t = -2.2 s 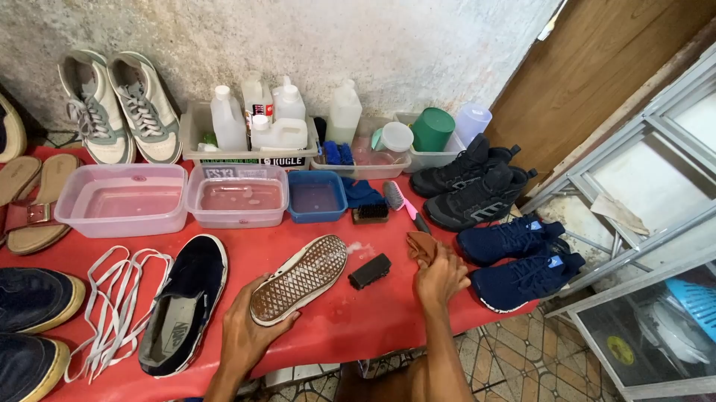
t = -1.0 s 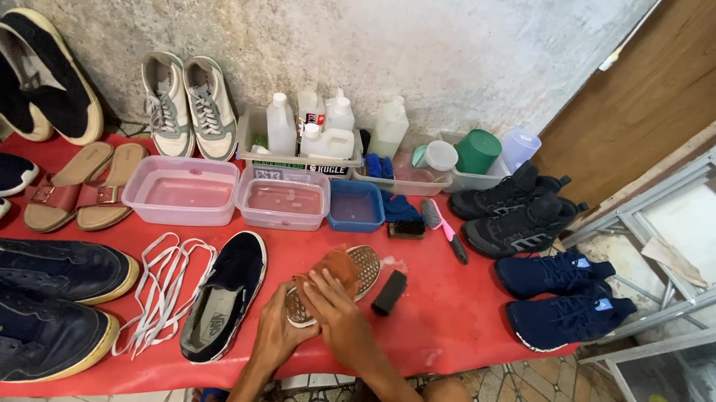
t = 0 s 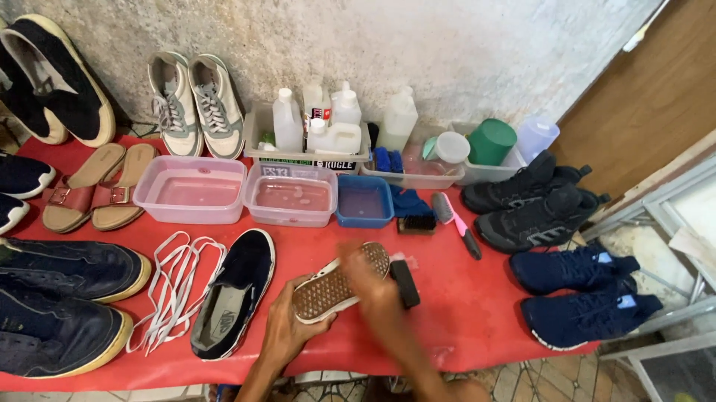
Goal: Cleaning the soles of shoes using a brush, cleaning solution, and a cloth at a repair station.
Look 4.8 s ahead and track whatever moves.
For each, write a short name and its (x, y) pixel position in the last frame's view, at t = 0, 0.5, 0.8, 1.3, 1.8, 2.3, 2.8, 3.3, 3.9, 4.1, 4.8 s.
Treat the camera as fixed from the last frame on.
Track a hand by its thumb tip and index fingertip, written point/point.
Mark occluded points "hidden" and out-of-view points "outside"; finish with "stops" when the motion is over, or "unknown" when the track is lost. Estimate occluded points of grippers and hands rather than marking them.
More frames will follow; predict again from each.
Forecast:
orange cloth: (354, 259) (333, 281) (350, 272) (330, 277) (372, 255) (386, 246) (373, 257) (344, 262) (362, 253) (374, 260) (513, 264)
right hand: (354, 283)/(346, 262) (330, 325)/(313, 306) (343, 312)/(329, 288) (334, 319)/(317, 294) (367, 283)/(356, 259) (374, 273)/(378, 250) (359, 290)/(357, 262) (343, 270)/(332, 258) (359, 285)/(344, 263) (359, 297)/(353, 271) (536, 252)/(521, 241)

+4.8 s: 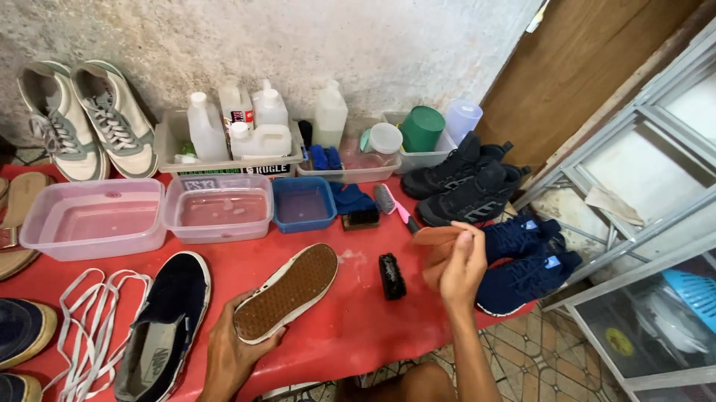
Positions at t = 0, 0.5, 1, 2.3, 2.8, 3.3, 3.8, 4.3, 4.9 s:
slip-on sneaker with brown waffle sole: (286, 294) (286, 288) (265, 284) (284, 302) (281, 313) (277, 308) (292, 307) (286, 309) (291, 302)
orange cloth: (440, 252) (425, 274) stops
black scrub brush: (392, 276) (392, 276) (331, 243) (183, 210) (182, 195) (234, 298) (277, 305) (299, 293) (274, 326)
left hand: (282, 336)/(251, 295) (281, 331)/(252, 287) (263, 324)/(231, 284) (278, 346)/(248, 306) (280, 347)/(248, 308) (278, 349)/(245, 309) (283, 350)/(254, 311) stops
right hand: (461, 236)/(448, 227) (378, 292)/(405, 261) (332, 238)/(339, 213) (197, 201)/(181, 186) (200, 202)/(188, 181) (251, 304)/(232, 282) (259, 329)/(264, 298) (286, 303)/(287, 282) (271, 333)/(269, 314)

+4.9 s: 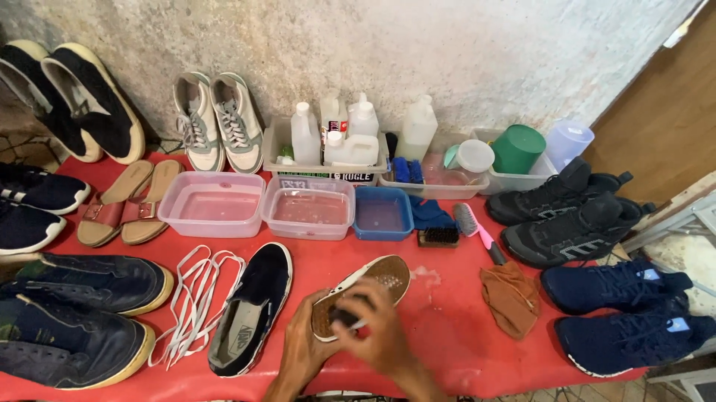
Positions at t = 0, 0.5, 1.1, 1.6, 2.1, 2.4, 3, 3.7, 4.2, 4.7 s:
black scrub brush: (347, 315) (342, 317) (388, 276) (383, 277) (374, 284) (373, 286) (367, 286) (360, 305) (377, 280) (390, 261)
right hand: (342, 321)/(342, 303) (337, 328)/(338, 305) (372, 281)/(378, 267) (366, 284)/(370, 270) (361, 289)/(362, 276) (362, 292)/(364, 277) (350, 295)/(354, 278) (347, 311)/(350, 295) (367, 286)/(368, 272) (378, 266)/(382, 254)

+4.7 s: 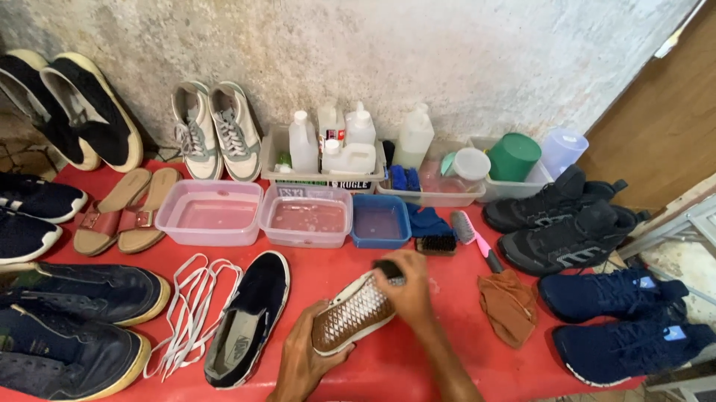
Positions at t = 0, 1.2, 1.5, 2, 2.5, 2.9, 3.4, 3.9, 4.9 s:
black scrub brush: (389, 271) (358, 305) (359, 310) (363, 315) (355, 318) (341, 329) (344, 316) (323, 338) (343, 318)
left hand: (351, 351)/(328, 307) (349, 350)/(326, 305) (348, 358)/(323, 305) (345, 361)/(324, 312) (345, 360)/(328, 314) (353, 358)/(333, 314) (352, 360)/(333, 315) (351, 357)/(334, 319) (354, 364)/(336, 320)
right hand: (377, 277)/(381, 265) (346, 312)/(347, 296) (345, 317)/(348, 299) (349, 322)/(351, 302) (337, 330)/(346, 301) (321, 353)/(327, 321) (328, 332)/(334, 305) (310, 351)/(314, 321) (322, 343)/(323, 311)

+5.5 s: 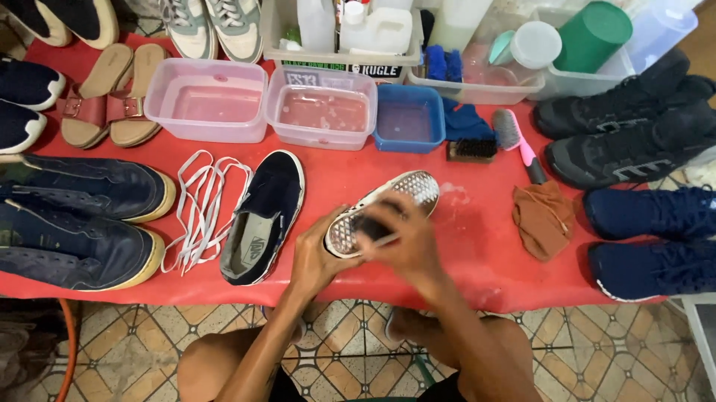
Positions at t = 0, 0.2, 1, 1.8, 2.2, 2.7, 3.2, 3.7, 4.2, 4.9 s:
black scrub brush: (377, 223) (349, 250) (395, 218) (342, 242) (357, 225) (339, 242) (370, 217) (355, 228) (354, 244) (451, 181)
right hand: (352, 242)/(362, 215) (334, 261)/(344, 238) (374, 228)/(388, 208) (326, 252)/(336, 228) (339, 237)/(346, 216) (329, 251)/(332, 228) (348, 238)/(355, 215) (343, 242)/(344, 219) (344, 257)/(345, 235) (439, 182)/(447, 161)

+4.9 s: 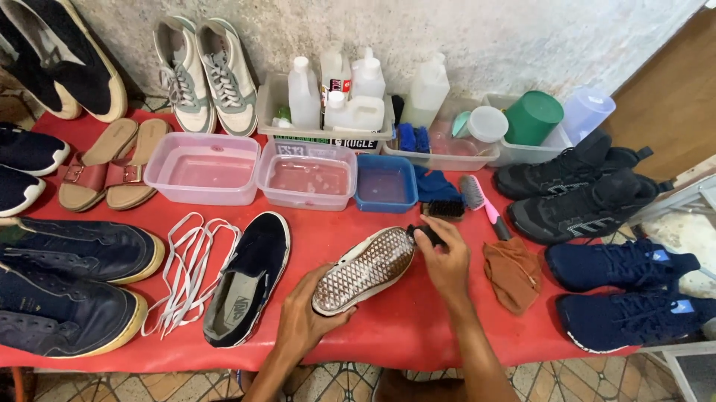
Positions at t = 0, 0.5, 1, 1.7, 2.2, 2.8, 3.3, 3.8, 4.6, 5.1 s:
black scrub brush: (426, 234) (402, 240) (384, 273) (409, 257) (397, 274) (385, 269) (385, 257) (387, 253) (359, 285) (379, 260)
right hand: (416, 236)/(421, 218) (385, 251)/(388, 232) (380, 280)/(378, 259) (396, 271)/(399, 252) (391, 284)/(390, 261) (370, 279)/(371, 259) (369, 263)/(372, 243) (366, 260)/(370, 242) (346, 291)/(347, 272) (360, 268)/(364, 251)

